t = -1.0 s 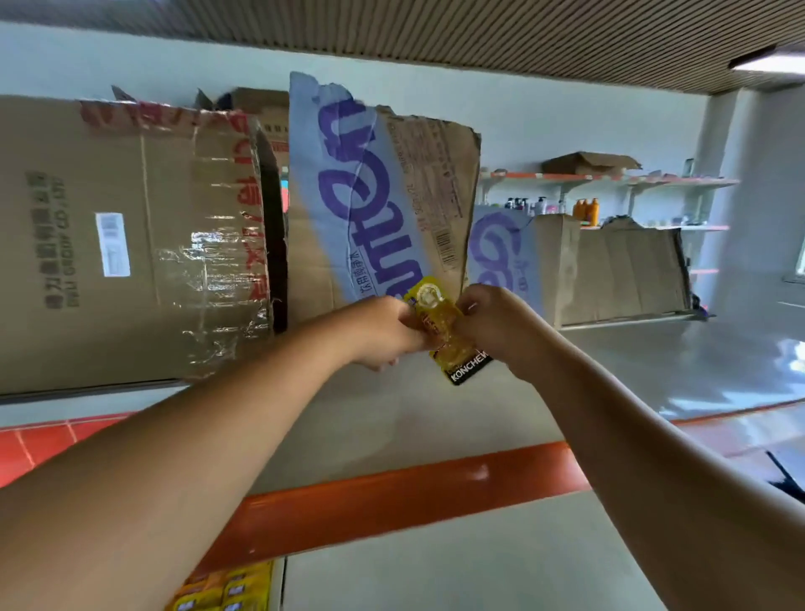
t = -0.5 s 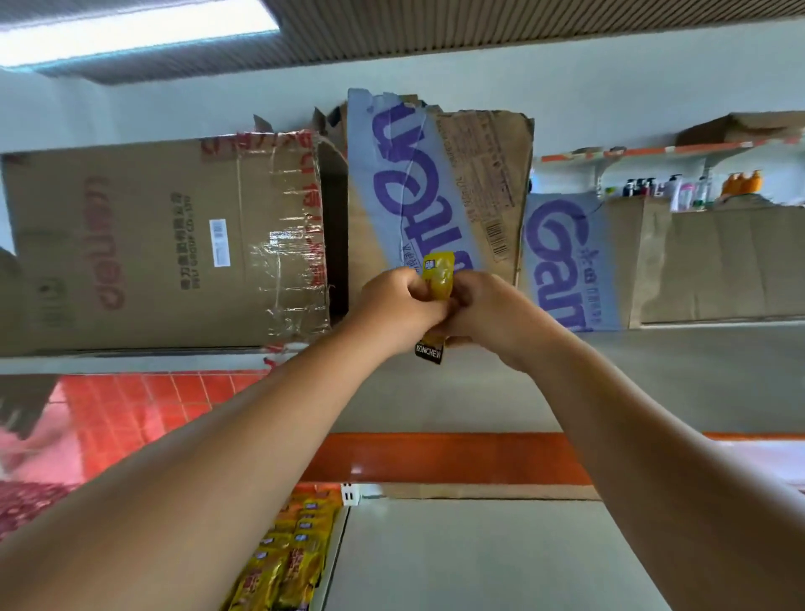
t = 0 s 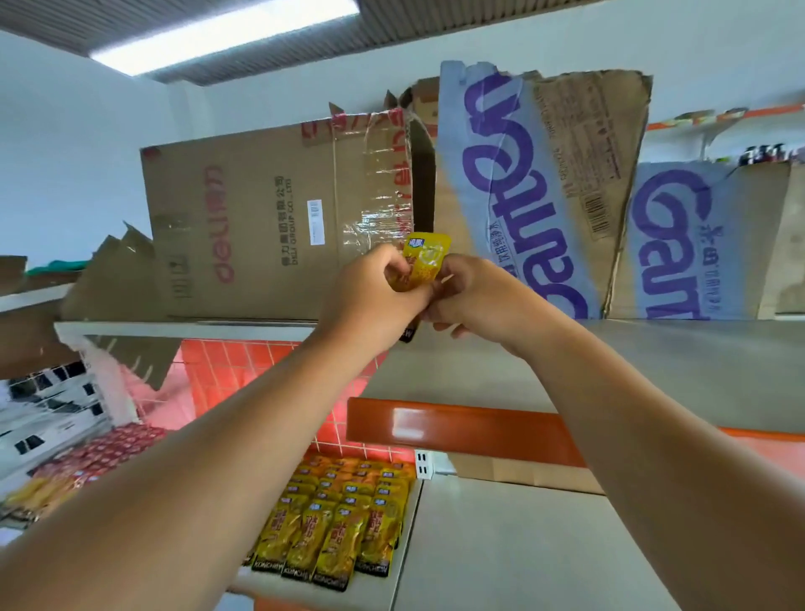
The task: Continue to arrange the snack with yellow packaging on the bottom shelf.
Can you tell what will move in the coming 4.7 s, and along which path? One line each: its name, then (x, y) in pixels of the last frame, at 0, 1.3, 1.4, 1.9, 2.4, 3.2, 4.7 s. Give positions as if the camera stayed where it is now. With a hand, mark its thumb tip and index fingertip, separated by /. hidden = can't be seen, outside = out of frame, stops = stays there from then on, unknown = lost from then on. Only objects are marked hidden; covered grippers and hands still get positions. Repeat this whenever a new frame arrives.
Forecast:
yellow Konchew snack packet: (421, 280) (338, 511) (363, 532) (359, 548) stops
left hand: (443, 280)/(411, 278) (325, 516)/(339, 495) (322, 544)/(338, 515) (316, 584)/(327, 544) (317, 585)/(332, 546) (318, 580)/(332, 549) (243, 553)/(267, 514)
right hand: (427, 315)/(427, 295) (378, 529)/(366, 511) (395, 554)/(381, 535) (400, 568)/(390, 558) (377, 566)/(385, 553) (348, 566)/(377, 536) (289, 565)/(316, 544)

